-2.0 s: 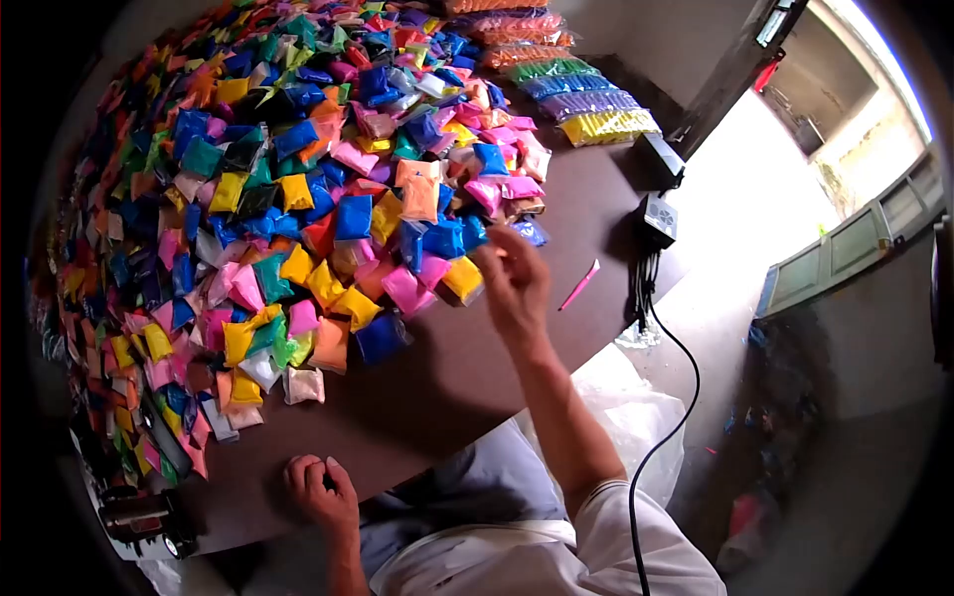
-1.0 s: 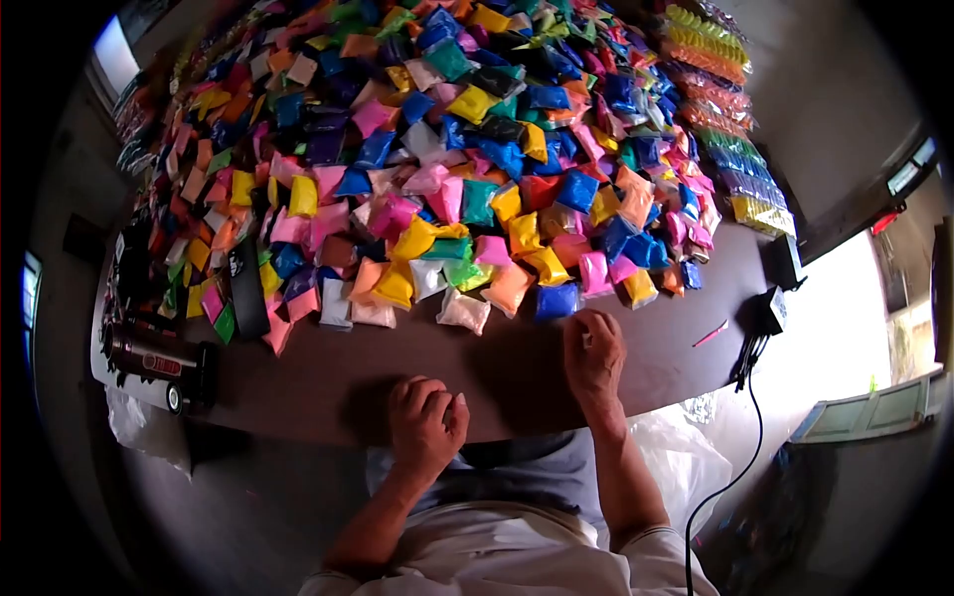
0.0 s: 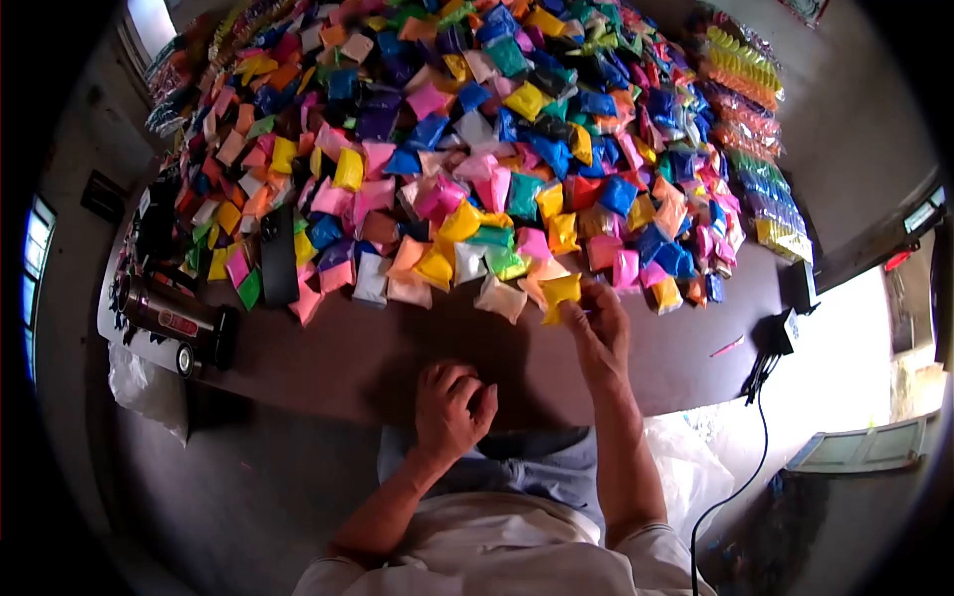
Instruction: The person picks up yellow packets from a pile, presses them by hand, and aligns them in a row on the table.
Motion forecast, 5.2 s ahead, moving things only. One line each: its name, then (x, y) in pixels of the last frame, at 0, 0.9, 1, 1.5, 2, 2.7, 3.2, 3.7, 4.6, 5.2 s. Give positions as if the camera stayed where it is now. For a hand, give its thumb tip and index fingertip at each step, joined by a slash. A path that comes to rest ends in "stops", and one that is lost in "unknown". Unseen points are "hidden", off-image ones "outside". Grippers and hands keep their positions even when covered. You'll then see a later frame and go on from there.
yellow packet: (560, 295) (500, 373) (496, 373) (500, 371) (500, 377) (501, 377) (500, 377) (501, 377) (494, 366) (515, 364)
right hand: (568, 303)/(575, 283) (509, 377)/(502, 361) (506, 375)/(495, 359) (505, 380)/(495, 366) (501, 374)/(492, 370) (499, 377)/(494, 369) (498, 373)/(490, 367) (495, 374)/(488, 365) (490, 375)/(487, 360) (503, 374)/(501, 363)

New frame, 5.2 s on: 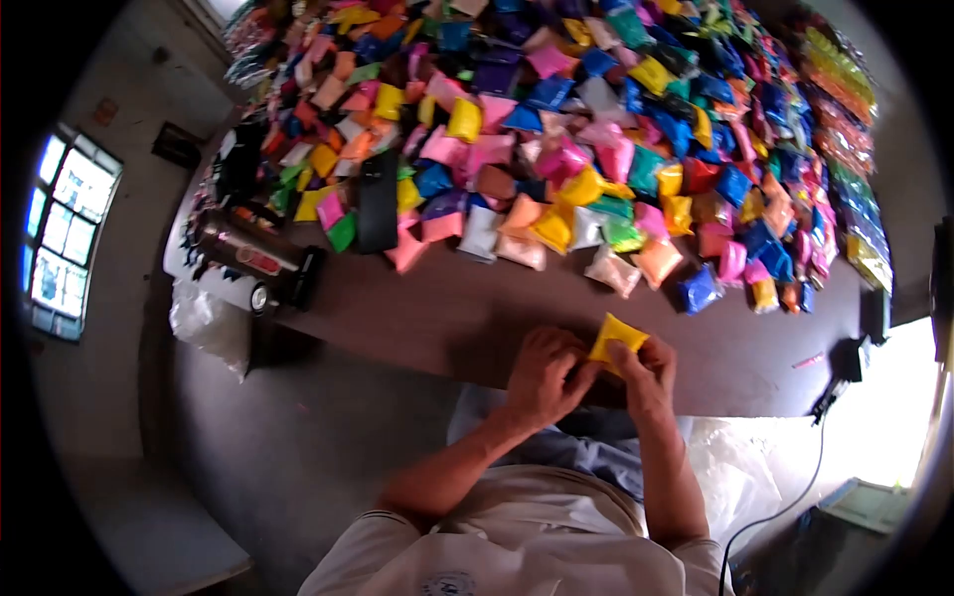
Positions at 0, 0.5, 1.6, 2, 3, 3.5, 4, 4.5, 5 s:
yellow packet: (617, 341) (610, 350) (605, 348) (611, 344) (495, 311) (482, 294) stops
yellow packet: (553, 228) (553, 228) (553, 228) (553, 228) (553, 228) (553, 228) (553, 228) (555, 245) (592, 348)
left hand: (594, 364)/(583, 357) (593, 364)/(581, 360) (591, 374)/(581, 362) (593, 372)/(583, 360) (583, 381)/(584, 363) (591, 383)/(579, 350) (589, 385)/(587, 358) (589, 370)/(582, 362) (588, 363)/(581, 355)
right hand: (610, 349)/(608, 337) (628, 355)/(603, 331) (597, 357)/(596, 335) (610, 345)/(601, 333) (498, 311)/(500, 285) (490, 283)/(499, 261) (516, 266)/(524, 249) (570, 279)/(570, 265) (588, 386)/(591, 376)

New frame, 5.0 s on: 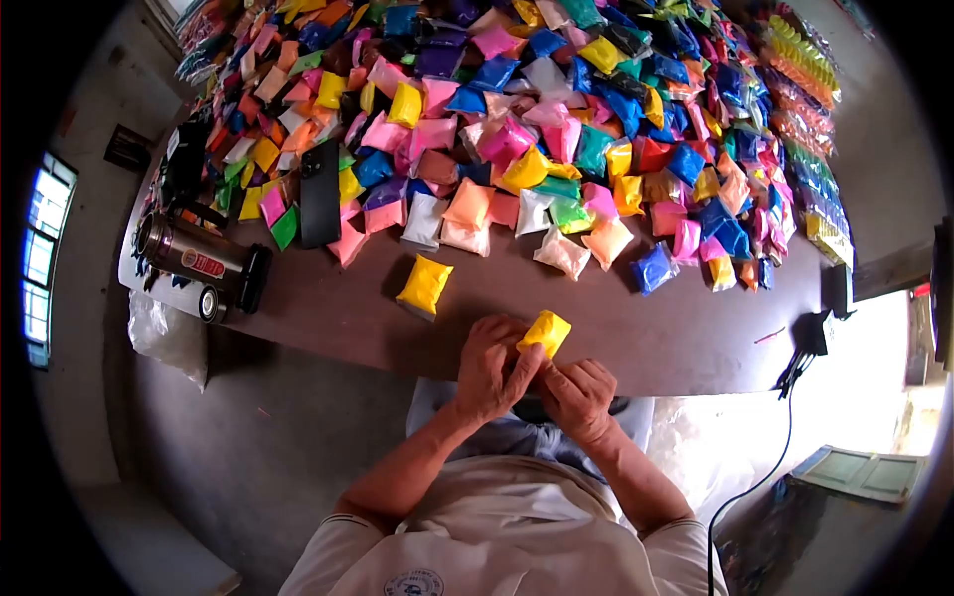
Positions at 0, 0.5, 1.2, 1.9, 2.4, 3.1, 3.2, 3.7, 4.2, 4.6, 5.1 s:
yellow packet: (544, 334) (552, 335) (554, 335) (553, 331) (559, 334) (563, 336) (565, 336) (557, 333) stops
right hand: (542, 373)/(544, 362) (573, 337)/(575, 310) (559, 321)/(552, 313) (548, 337)/(539, 332) (551, 342)/(543, 335) (582, 352)/(550, 332) (584, 354)/(555, 330) (547, 348)/(558, 334) (561, 340)/(547, 333) (560, 343)/(548, 333) (555, 343)/(540, 336)

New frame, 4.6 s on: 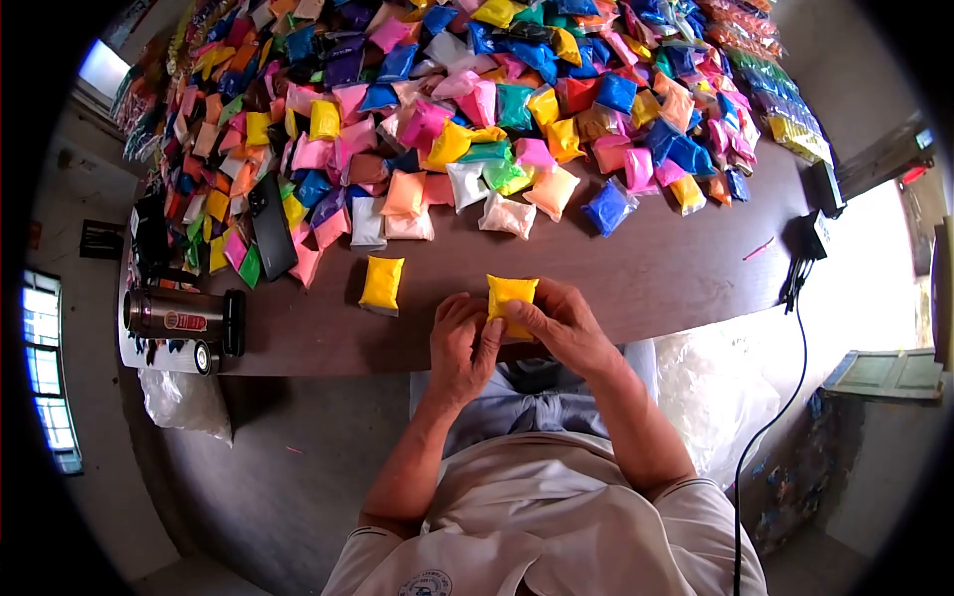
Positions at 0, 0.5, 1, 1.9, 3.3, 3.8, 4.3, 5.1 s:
yellow packet: (511, 304) (508, 302) (513, 299) (522, 304) (487, 267) (421, 282) (404, 280) (398, 280)
left hand: (503, 320)/(498, 317) (502, 322)/(496, 319) (505, 319)/(498, 317) (485, 324)/(494, 316) (508, 319)/(496, 325) (505, 340)/(500, 324) (501, 338)/(498, 327) (495, 324)/(489, 325)
right hand: (512, 306)/(503, 299) (509, 307)/(497, 304) (516, 301)/(500, 297) (510, 303)/(517, 285) (487, 260)/(485, 248) (415, 280)/(426, 249) (400, 275)/(409, 248) (447, 159)/(462, 128)

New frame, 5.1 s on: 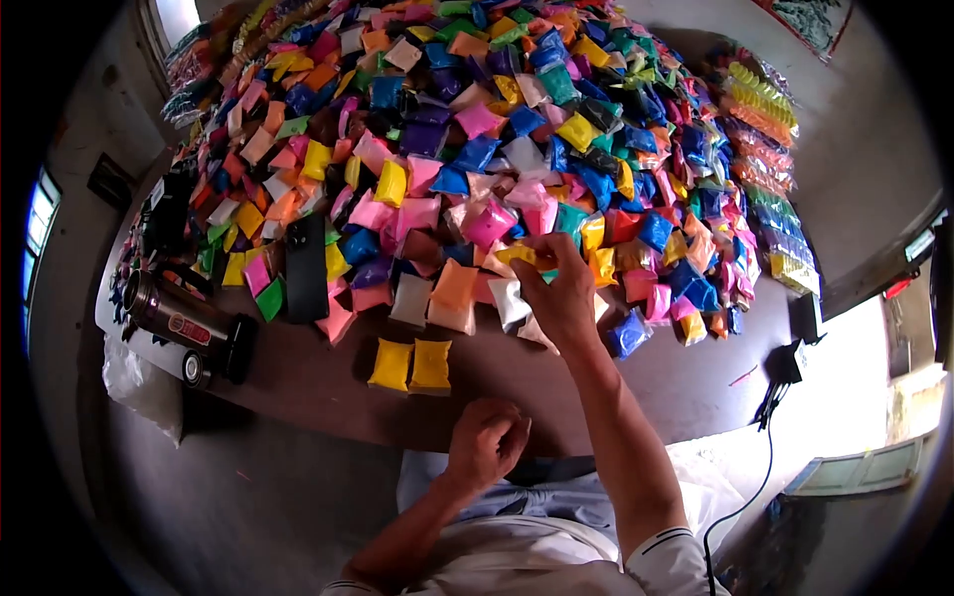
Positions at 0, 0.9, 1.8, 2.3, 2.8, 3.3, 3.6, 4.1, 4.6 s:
yellow packet: (517, 255) (536, 405) (533, 406) (533, 406) (536, 406) stops
left hand: (522, 424)/(517, 424) (541, 436)/(528, 420) (539, 428)/(525, 415) stops
right hand: (517, 271)/(538, 246) (549, 408)/(536, 399) (557, 399)/(548, 395) (558, 398)/(546, 391) (549, 408)/(544, 397) (550, 403)/(543, 393) (552, 402)/(544, 393) (556, 398)/(548, 391) (559, 406)/(547, 385)

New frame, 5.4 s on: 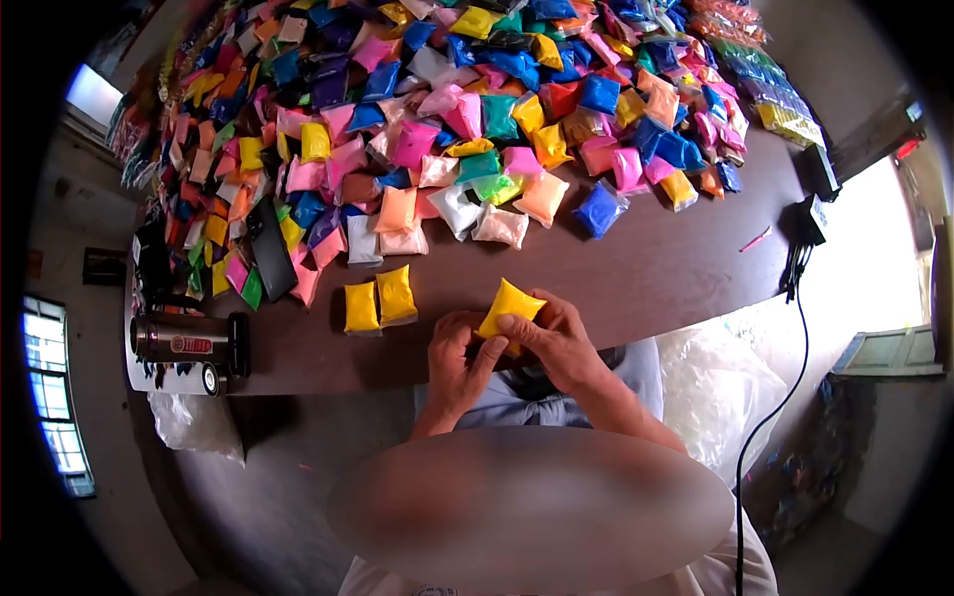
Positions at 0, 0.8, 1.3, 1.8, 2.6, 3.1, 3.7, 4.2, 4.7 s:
yellow packet: (510, 310) (514, 308) (456, 272) (440, 283) (429, 281) stops
yellow packet: (678, 189) (678, 189) (678, 189) (678, 189) (678, 189) (679, 186) (612, 276) (528, 320) (524, 314)
left hand: (503, 337)/(489, 324) (501, 334)/(489, 328) (511, 337)/(498, 338) (507, 344)/(502, 331) (517, 341)/(509, 335) (518, 331)/(506, 341) (525, 339)/(508, 345) (520, 341)/(499, 341) (515, 334)/(498, 329)
right hand: (507, 319)/(499, 307) (512, 315)/(505, 312) (446, 267)/(459, 247) (441, 283)/(443, 248) (456, 280)/(456, 264) (685, 186)/(697, 177) (617, 279)/(616, 270) (524, 321)/(522, 316) (519, 306)/(513, 303)

